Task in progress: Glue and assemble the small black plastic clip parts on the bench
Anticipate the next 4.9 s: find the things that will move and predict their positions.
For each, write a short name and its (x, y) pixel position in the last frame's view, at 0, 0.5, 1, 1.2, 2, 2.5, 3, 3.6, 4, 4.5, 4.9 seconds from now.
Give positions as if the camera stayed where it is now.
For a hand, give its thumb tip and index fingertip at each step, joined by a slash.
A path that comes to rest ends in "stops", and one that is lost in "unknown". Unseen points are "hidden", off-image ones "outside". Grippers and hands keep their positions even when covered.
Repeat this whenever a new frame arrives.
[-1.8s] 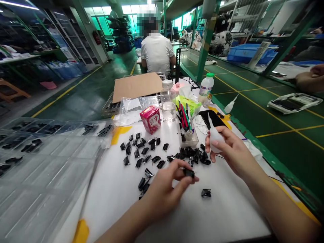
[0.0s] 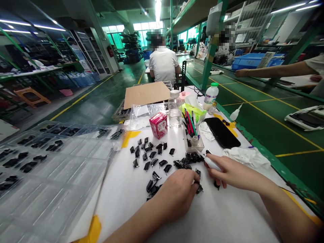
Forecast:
white squeeze glue bottle: (213, 164) (212, 165) (229, 167) (225, 165) (223, 164) stops
black plastic clip part: hidden (191, 169) (197, 176) stops
left hand: (196, 185)/(201, 186) (196, 172)/(194, 167) (205, 180)/(198, 174) (205, 183)/(199, 176) (208, 184)/(200, 177) (208, 184)/(200, 177) (206, 183)/(200, 176) stops
right hand: (208, 170)/(211, 171) (209, 160)/(211, 153) (232, 163)/(220, 170) (222, 163)/(214, 172) (216, 160)/(211, 172) (217, 160)/(211, 172) (220, 160)/(213, 170) (219, 159)/(213, 170) (221, 158)/(215, 170) stops

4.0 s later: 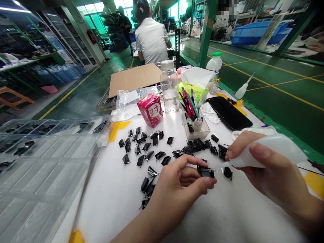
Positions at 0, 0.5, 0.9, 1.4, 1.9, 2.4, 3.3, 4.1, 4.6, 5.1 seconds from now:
white squeeze glue bottle: (268, 152) (268, 151) (268, 151) (295, 138) (225, 122) (217, 127) stops
black plastic clip part: (206, 172) (205, 171) (205, 171) (205, 171) (194, 158) (189, 157) (179, 150) (178, 143) stops
thin metal applicator rod: hidden hidden hidden hidden hidden hidden (231, 122) (202, 165) (204, 163) (204, 162)
left hand: (220, 178)/(207, 170) (219, 179)/(207, 171) (218, 179)/(207, 170) (218, 179)/(207, 170) (207, 160)/(197, 155) (200, 161)/(189, 154) (187, 150)/(180, 147) (185, 146)/(183, 142) stops
right hand: (245, 143)/(232, 161) (243, 143)/(234, 161) (241, 142)/(233, 161) (285, 121)/(264, 138) (214, 120)/(214, 117) (205, 118)/(204, 112) (253, 104)/(262, 110) (203, 146)/(215, 148) (205, 143)/(216, 146) (204, 142)/(217, 146)

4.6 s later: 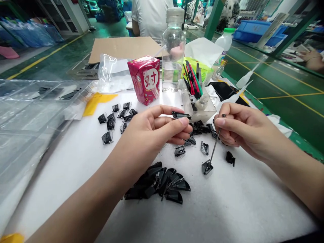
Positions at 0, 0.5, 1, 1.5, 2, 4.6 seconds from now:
black plastic clip part: (181, 115) (182, 116) (181, 115) (178, 116) (178, 116) (205, 138)
black plastic clip half with metal pin: (207, 167) (207, 167) (207, 167) (207, 167) (206, 170) (214, 145)
thin metal applicator rod: (217, 139) (216, 138) (220, 135) (224, 87) (209, 96) (209, 96)
left hand: (193, 118)/(188, 115) (194, 119)/(188, 115) (193, 118)/(186, 115) (189, 120)/(183, 118) (187, 119)/(180, 116) (192, 139)/(208, 137)
right hand: (213, 119)/(225, 125) (213, 118)/(226, 125) (221, 109)/(233, 118) (241, 65)/(250, 77) (216, 177)/(202, 169) (236, 143)/(216, 145)

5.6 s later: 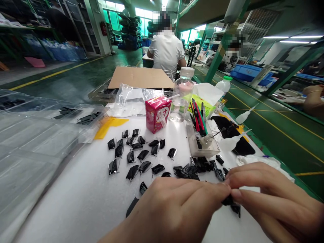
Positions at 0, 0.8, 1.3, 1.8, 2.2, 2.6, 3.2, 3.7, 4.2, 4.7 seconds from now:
black plastic clip part: (226, 200) (234, 203) (218, 191) (222, 206) (224, 208) (222, 200) (222, 210) (230, 226) (218, 202) (202, 178)
black plastic clip half with metal pin: (230, 199) (237, 205) (221, 192) (224, 207) (226, 209) (228, 206) (225, 214) (233, 228) (221, 205) (204, 180)
left hand: (222, 214)/(234, 196) (222, 210)/(239, 205) (215, 199)/(224, 197) (215, 209)/(226, 210) (218, 209)/(225, 209) (226, 206)/(230, 211) (224, 196)/(228, 215) (235, 221)/(226, 235) (222, 186)/(225, 201) (202, 167)/(206, 176)
right hand: (231, 216)/(224, 202) (248, 213)/(233, 209) (221, 199)/(213, 197) (220, 208)/(212, 209) (221, 205)/(212, 208) (224, 216)/(230, 223) (225, 213)/(217, 209) (232, 237)/(225, 234) (221, 209)/(211, 198) (242, 169)/(246, 174)

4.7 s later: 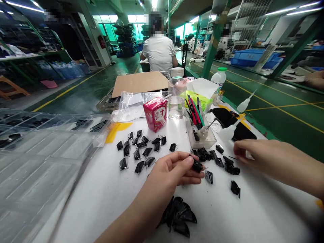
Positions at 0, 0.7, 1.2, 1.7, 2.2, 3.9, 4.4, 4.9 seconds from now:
black plastic clip part: (196, 165) (195, 163) (202, 170) (205, 175) (205, 175) (197, 174) (194, 170) (196, 167)
black plastic clip half with metal pin: (198, 166) (196, 165) (203, 170) (207, 176) (207, 176) (197, 175) (195, 171) (197, 168)
left hand: (196, 155)/(200, 163) (205, 167)/(200, 163) (210, 179)/(213, 188) (208, 183)/(211, 191) (206, 184)/(209, 189) (187, 175)/(194, 173) (194, 167)/(193, 167) (198, 164)/(199, 166)
right hand: (242, 155)/(245, 160) (229, 170)/(237, 176) (218, 178)/(208, 177) (216, 175)/(211, 177) (214, 176)/(210, 177) unknown

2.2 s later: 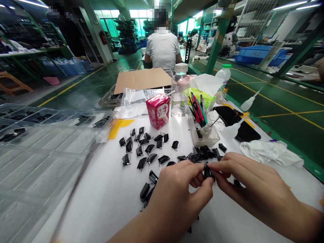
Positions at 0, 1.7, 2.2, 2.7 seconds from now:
black plastic clip part: (208, 172) (199, 171) (197, 167) (199, 164)
black plastic clip half with metal pin: (210, 173) (200, 172) (198, 168) (200, 165)
left hand: (208, 181)/(212, 186) (189, 172)/(197, 170) (197, 164)/(196, 164) (201, 161)/(202, 163)

